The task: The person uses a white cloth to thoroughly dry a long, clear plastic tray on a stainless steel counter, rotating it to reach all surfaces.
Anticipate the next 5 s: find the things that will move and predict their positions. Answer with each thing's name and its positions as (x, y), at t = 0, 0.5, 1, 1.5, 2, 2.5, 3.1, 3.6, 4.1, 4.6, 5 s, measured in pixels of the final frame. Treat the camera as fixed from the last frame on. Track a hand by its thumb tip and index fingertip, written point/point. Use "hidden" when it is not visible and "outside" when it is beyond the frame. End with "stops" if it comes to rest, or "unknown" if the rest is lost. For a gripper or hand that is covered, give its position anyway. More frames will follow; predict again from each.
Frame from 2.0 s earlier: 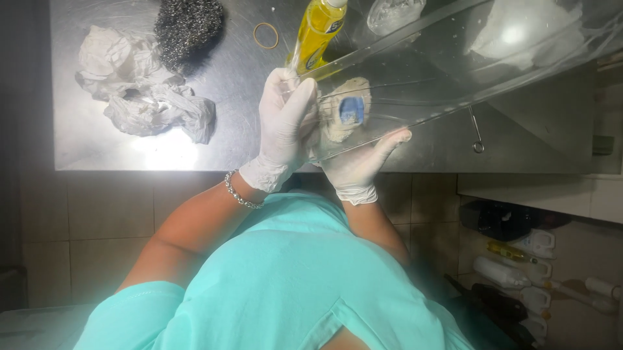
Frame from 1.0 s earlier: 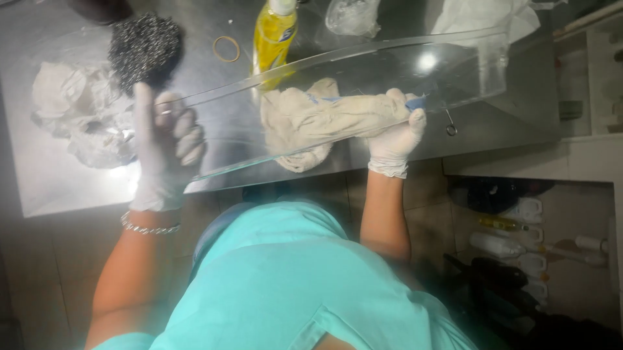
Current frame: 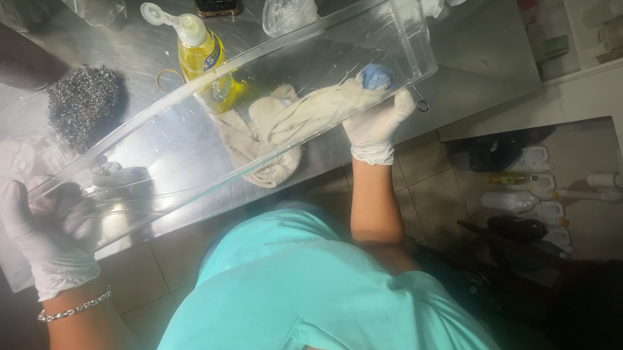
long clear plastic tray: (248, 122) (246, 118) (250, 116) (265, 130) (265, 121) (261, 110) (260, 112) (211, 106) (201, 109) (75, 182) outside
beige rag with blue tip: (287, 124) (287, 123) (289, 122) (303, 116) (289, 130) (301, 120) (295, 123) (280, 135) (280, 128) stops
crumpled white cloth: (44, 170) (44, 170) (44, 170) (44, 170) (44, 170) (44, 170) (44, 170) (44, 170) (44, 170) (61, 181) (72, 188)
left hand: (18, 181)/(32, 201) (22, 175)/(38, 179) (28, 175)/(43, 181) (62, 176)/(76, 197) (49, 173)/(58, 192) (62, 174)/(80, 193) (61, 177)/(60, 199) outside outside outside outside
right hand: (403, 90)/(377, 85) (402, 74)/(373, 62) (395, 76)/(372, 62) (445, 100)/(410, 56) (394, 107)/(353, 74) (411, 72)/(395, 54) (419, 72)/(382, 71) (359, 79)/(368, 70) (381, 81)/(369, 79) (112, 210)/(122, 192) (66, 194)/(66, 190)

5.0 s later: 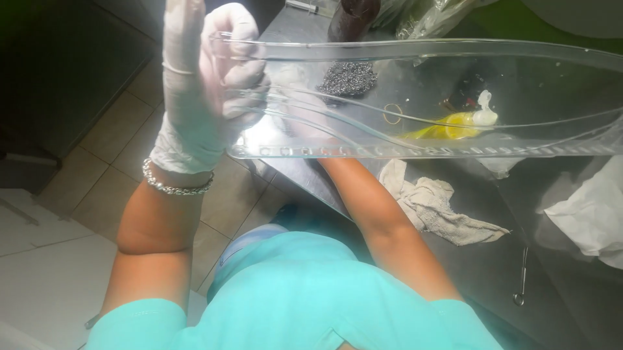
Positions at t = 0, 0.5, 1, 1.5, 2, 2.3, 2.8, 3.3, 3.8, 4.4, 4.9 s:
long clear plastic tray: (428, 100) (503, 161) (523, 218) (473, 209) (465, 197) (464, 191) (464, 190) (476, 202) (443, 164) (515, 213) (513, 221)
beige rag with blue tip: (433, 206) (433, 206) (433, 206) (433, 206) (433, 206) (433, 206) (433, 206) (433, 206) (433, 206) (526, 210) (538, 215)
crumpled white cloth: (292, 97) (458, 238) (520, 212) (456, 190) (502, 177) (538, 201) (535, 210) (477, 184) (549, 240) (556, 248) (556, 248)
left hand: outside/(244, 52) (267, 22)/(303, 83) (397, 128)/(387, 159) (373, 130)/(382, 157) (389, 129)/(385, 153) (382, 123)/(378, 149) (382, 126)/(376, 149) (394, 130)/(393, 147) (346, 84)/(345, 109) (349, 111)/(348, 138) (384, 137)/(371, 156)
right hand: (285, 97)/(286, 95) (470, 238)/(463, 225) (462, 236)/(488, 217) (413, 191)/(431, 160) (486, 174)/(496, 156) (555, 190)/(556, 179) (543, 206)/(564, 197) (432, 184)/(449, 174) (540, 236)/(574, 237) (525, 209)/(524, 196) (523, 205)/(517, 197)

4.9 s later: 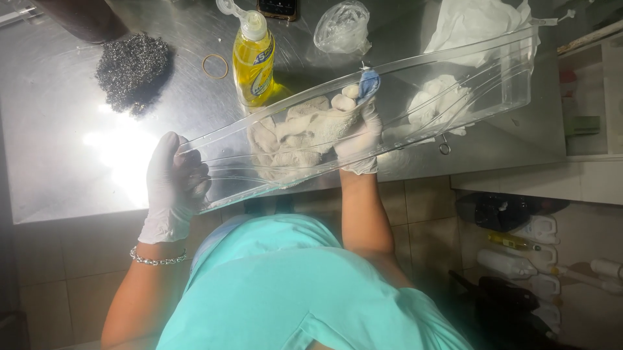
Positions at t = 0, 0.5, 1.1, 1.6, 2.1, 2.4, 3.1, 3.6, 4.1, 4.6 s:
long clear plastic tray: (360, 122) (370, 117) (351, 124) (354, 125) (335, 118) (305, 112) (290, 122) (300, 111) (322, 109) (327, 131)
crumpled white cloth: (438, 105) (438, 105) (438, 105) (438, 105) (438, 105) (443, 104) (406, 71) (311, 77) (278, 101) (459, 92)
left hand: (175, 128)/(179, 154) (178, 128)/(182, 151) (179, 134)/(176, 155) (196, 134)/(189, 154) (162, 114)/(175, 143) (113, 124)/(137, 149) (144, 116)/(153, 142) (159, 104)/(176, 140) (172, 99)/(212, 132) (249, 252)/(233, 194)
right hand: (367, 97)/(359, 92) (351, 101)/(346, 91) (375, 104)/(370, 101) (375, 96)/(375, 102) (345, 93)/(348, 77) (412, 109)/(434, 99) (424, 64)/(425, 45) (306, 111)/(301, 90) (289, 133)/(285, 113) (473, 77)/(466, 72)

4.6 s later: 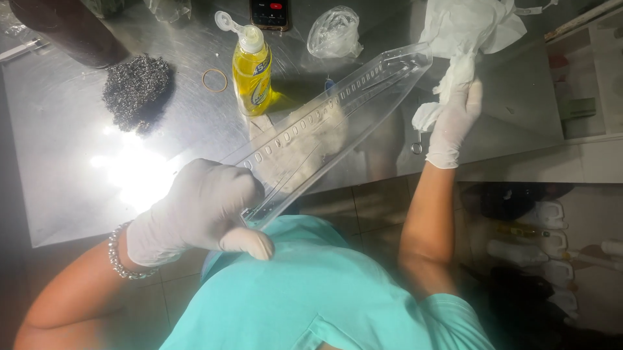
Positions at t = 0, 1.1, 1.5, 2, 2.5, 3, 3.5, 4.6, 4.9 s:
long clear plastic tray: (326, 134) (324, 135) (326, 129) (322, 128) (325, 135) (324, 140) (327, 135) (318, 127) (315, 123)
crumpled white cloth: (450, 87) (299, 134) (257, 165) (361, 95) (386, 71) (388, 75) (423, 94) (394, 77) (429, 80)
left hand: (261, 255)/(241, 202) (302, 252)/(279, 235) (296, 234)/(275, 227) (299, 269)/(259, 228) (314, 277)/(271, 237) (297, 226)/(300, 219) (309, 261)/(270, 234) (305, 257)/(264, 229) (296, 252)/(257, 226)
right hand: (462, 72)/(455, 67) (294, 154)/(283, 139) (261, 193)/(249, 185) (348, 93)/(349, 91) (386, 67)/(383, 72) (381, 60)/(384, 73) (434, 78)/(432, 82) (405, 76)/(406, 56) (427, 61)/(432, 52)

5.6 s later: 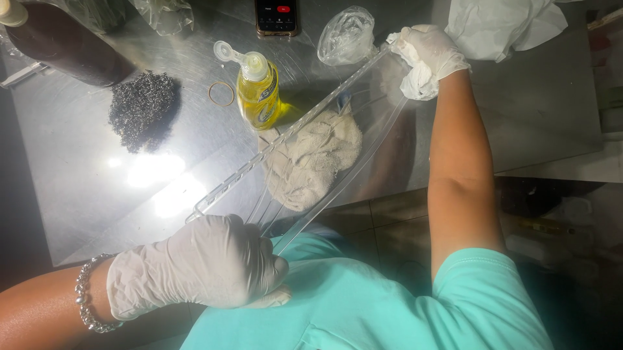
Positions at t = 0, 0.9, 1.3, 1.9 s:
long clear plastic tray: (311, 151) (313, 151) (321, 157) (338, 169)
crumpled white cloth: (414, 70) (417, 71) (431, 84) (460, 99)
left hand: (292, 295)/(250, 266) (273, 276)/(236, 260) (280, 279)/(242, 264) (278, 289)/(244, 272)
right hand: (404, 34)/(400, 43) (424, 25)/(408, 25) (438, 39)/(423, 48) (475, 50)/(453, 69)

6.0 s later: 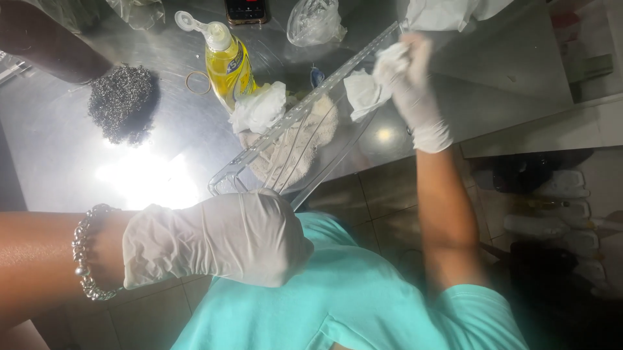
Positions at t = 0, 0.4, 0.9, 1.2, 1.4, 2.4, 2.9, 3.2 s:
long clear plastic tray: (321, 131) (320, 128) (316, 112) (317, 114) (318, 113) (346, 46) (361, 62) (366, 38)
crumpled white cloth: (375, 83) (409, 43) (277, 137) (266, 156) (373, 78) (349, 107) outside (240, 117)
left hand: (82, 121)/(49, 117) (164, 159)/(137, 153) (296, 242)/(259, 230) (303, 246)/(268, 232) (295, 241)/(259, 222) (185, 59)/(208, 102) (195, 65)/(203, 105) (205, 54)/(219, 87)
right hand: (388, 61)/(402, 42) (410, 23)/(430, 28) (287, 140)/(272, 118) (312, 142)/(262, 143) (372, 85)/(363, 76) (344, 116)/(348, 81) outside (262, 152)/(245, 104)

